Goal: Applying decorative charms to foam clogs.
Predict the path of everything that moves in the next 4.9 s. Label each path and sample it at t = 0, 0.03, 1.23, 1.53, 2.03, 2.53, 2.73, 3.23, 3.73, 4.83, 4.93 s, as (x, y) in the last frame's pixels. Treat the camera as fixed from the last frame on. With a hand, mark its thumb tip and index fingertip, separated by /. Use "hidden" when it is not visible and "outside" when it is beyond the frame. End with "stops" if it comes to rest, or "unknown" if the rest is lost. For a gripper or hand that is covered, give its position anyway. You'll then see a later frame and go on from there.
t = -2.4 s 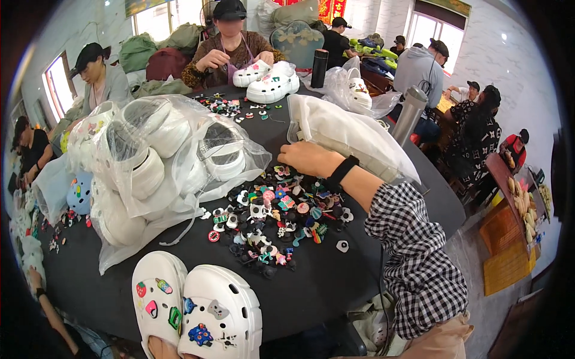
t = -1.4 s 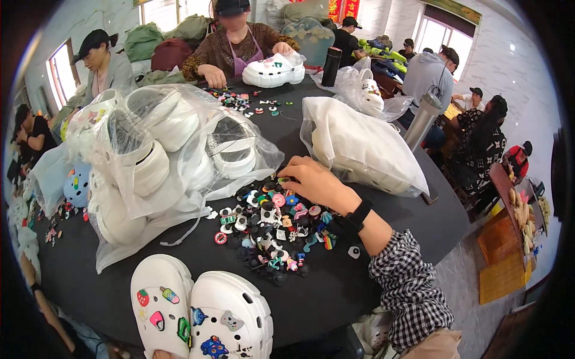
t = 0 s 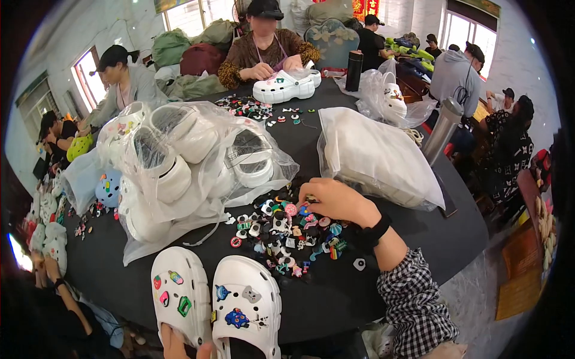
small green round charm: (311, 198) (312, 197) (301, 185) (297, 180) (225, 259) (161, 263) (162, 268) (161, 278) (166, 274) (170, 274) (171, 273)
left hand: (208, 345)/(184, 324) (205, 345)/(181, 323) (185, 319)/(183, 286) (181, 319)/(178, 290) (184, 321)/(172, 289) (184, 311)/(175, 293) (184, 312)/(171, 293) (188, 311)/(174, 291) (182, 305)/(173, 291) stops
right hand: (309, 207)/(305, 200) (311, 206)/(307, 199) (311, 205)/(305, 200) (305, 190)/(289, 177) (252, 260)/(237, 248) (173, 265)/(170, 256) (174, 267)/(175, 260) (176, 272)/(176, 267) (178, 271)/(182, 263) (180, 268)/(193, 257) (181, 266)/(192, 258)

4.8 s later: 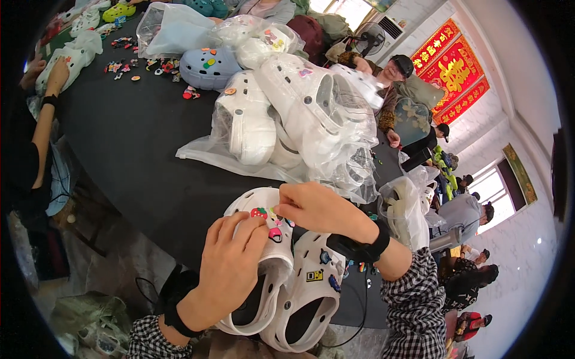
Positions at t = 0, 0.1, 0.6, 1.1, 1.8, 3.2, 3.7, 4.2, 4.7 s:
white clog with strawberry charm: (261, 254) (261, 253) (260, 254) (258, 253) (260, 252) (254, 255) (247, 252) (241, 252) (249, 251)
left hand: (252, 251)/(264, 228) (256, 248)/(265, 228) (249, 252)/(270, 223) (245, 254)/(273, 223) (253, 258)/(274, 220) (245, 257)/(271, 225) (230, 251)/(257, 214) (226, 248)/(251, 213) (241, 245)/(256, 214)
right hand: (276, 211)/(290, 209) (276, 211)/(287, 209) (276, 213)/(281, 213) (296, 236)/(287, 210) (306, 237)/(287, 221) (336, 234)/(325, 210) (399, 233)/(395, 224) (357, 238)/(362, 221) (364, 237)/(368, 223)

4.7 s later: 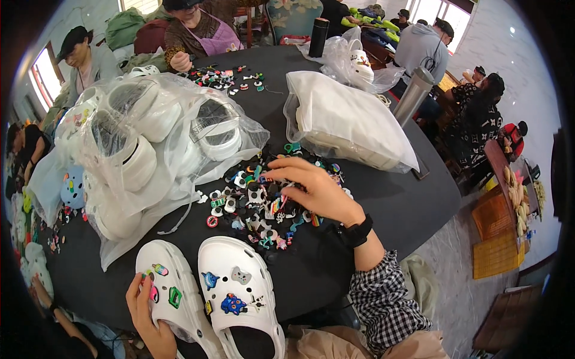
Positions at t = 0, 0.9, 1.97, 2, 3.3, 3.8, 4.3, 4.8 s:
orange basketball charm: hidden hidden (297, 165) (298, 166) (279, 207) (273, 232) (268, 267) (512, 222)
left hand: (156, 312)/(148, 280) (156, 313)/(147, 281) (157, 312)/(147, 280) (158, 312)/(148, 280) (181, 328)/(182, 297) (217, 288)/(213, 275) (222, 278)/(211, 270) (217, 293)/(212, 277)
right hand: (286, 191)/(272, 176) (329, 162)/(323, 156) (302, 172)/(290, 156) (302, 173)/(290, 157) (288, 200)/(288, 193) (276, 236)/(267, 225) (281, 271)/(248, 263) (522, 235)/(506, 209)

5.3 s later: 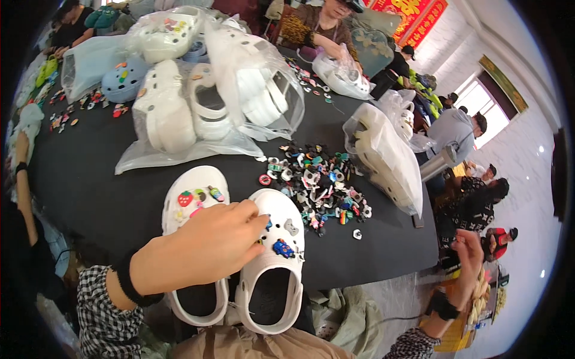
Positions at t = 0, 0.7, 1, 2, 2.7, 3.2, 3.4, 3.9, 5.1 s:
orange basketball charm: (421, 249) (273, 224) (276, 227) (275, 231) (276, 229) (272, 232) (273, 234) (267, 238) (269, 239)
left hand: (255, 252)/(259, 225) (253, 273)/(264, 235) (257, 267)/(261, 233) (253, 269)/(261, 234) (253, 263)/(269, 230) (253, 265)/(268, 233) (253, 264)/(267, 235) (245, 272)/(260, 241) (253, 267)/(264, 240)
right hand: (460, 243)/(459, 234) (274, 226)/(268, 217) (280, 225)/(274, 221) (278, 227)/(276, 222) (278, 225)/(277, 217) (273, 230)/(252, 195) (274, 231)/(251, 196) (266, 233)/(249, 202) (271, 234)/(247, 208)

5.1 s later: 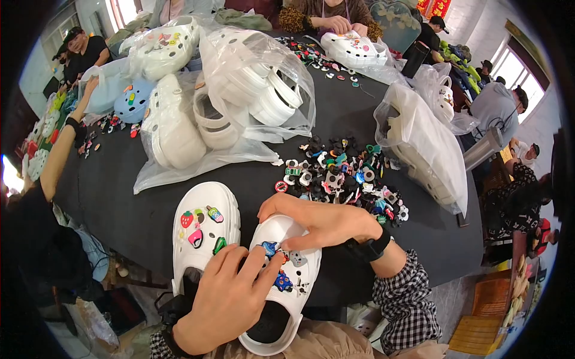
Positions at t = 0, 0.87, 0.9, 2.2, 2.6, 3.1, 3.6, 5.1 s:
white clog with strawberry charm: (203, 250) (203, 250) (203, 250) (207, 252) (179, 233) (76, 186) (82, 184) (80, 197)
white clog with blue charms: (280, 280) (280, 282) (280, 282) (278, 282) (225, 280) (104, 203) (105, 197) (105, 204)
orange basketball charm: (283, 256) (281, 258) (282, 258) (282, 264) (221, 263) (90, 176) (94, 169) (97, 171)
pair of beige clogs: (423, 151) (423, 151) (423, 151) (423, 151) (423, 151) (423, 151) (423, 151) (274, 239)
translucent slipper bag: (424, 149) (424, 149) (424, 149) (424, 149) (424, 149) (424, 149) (424, 149) (274, 227)
left hand: (263, 285)/(275, 258) (262, 287)/(274, 260) (262, 288)/(274, 261) (249, 304)/(224, 288) (181, 289)/(176, 274) (83, 210)/(78, 201) (83, 213)/(71, 198) (232, 298)/(200, 249)
right hand: (287, 249)/(263, 220) (284, 254)/(262, 224) (284, 254)/(262, 224) (281, 250)/(257, 218) (292, 231)/(267, 204) (300, 225)/(281, 204) (393, 145)/(395, 121) (477, 223)/(464, 212)

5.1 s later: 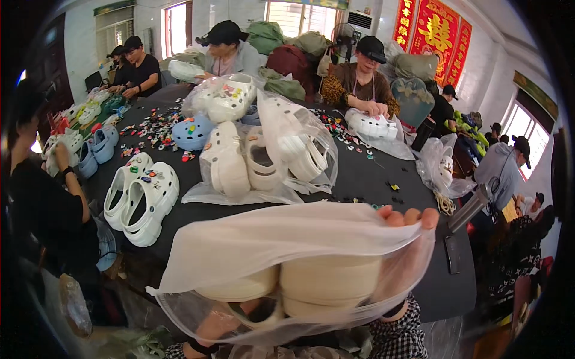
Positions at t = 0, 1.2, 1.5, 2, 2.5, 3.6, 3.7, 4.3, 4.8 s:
pair of beige clogs: (287, 274) (261, 252) (265, 250) (271, 245) (287, 249) (298, 252) (290, 259) (306, 263) (305, 278)
translucent slipper bag: (289, 265) (265, 249) (269, 247) (272, 243) (264, 247) (268, 251) (253, 254) (269, 260) (283, 286)
left hand: (258, 294)/(237, 255) (234, 272)/(240, 241) (183, 252)/(177, 233) (194, 243)/(190, 226) (162, 239)/(168, 231) (172, 253)/(172, 235) (152, 242)/(154, 226) (168, 251)/(170, 230) (215, 273)/(214, 269)
right hand: (434, 221)/(428, 220) (342, 268)/(334, 263) (344, 270)/(322, 256) (330, 256)/(306, 228) (334, 247)/(333, 237) (360, 246)/(363, 232) (359, 253)/(357, 239) (367, 263)/(359, 259) (379, 261)/(377, 255)

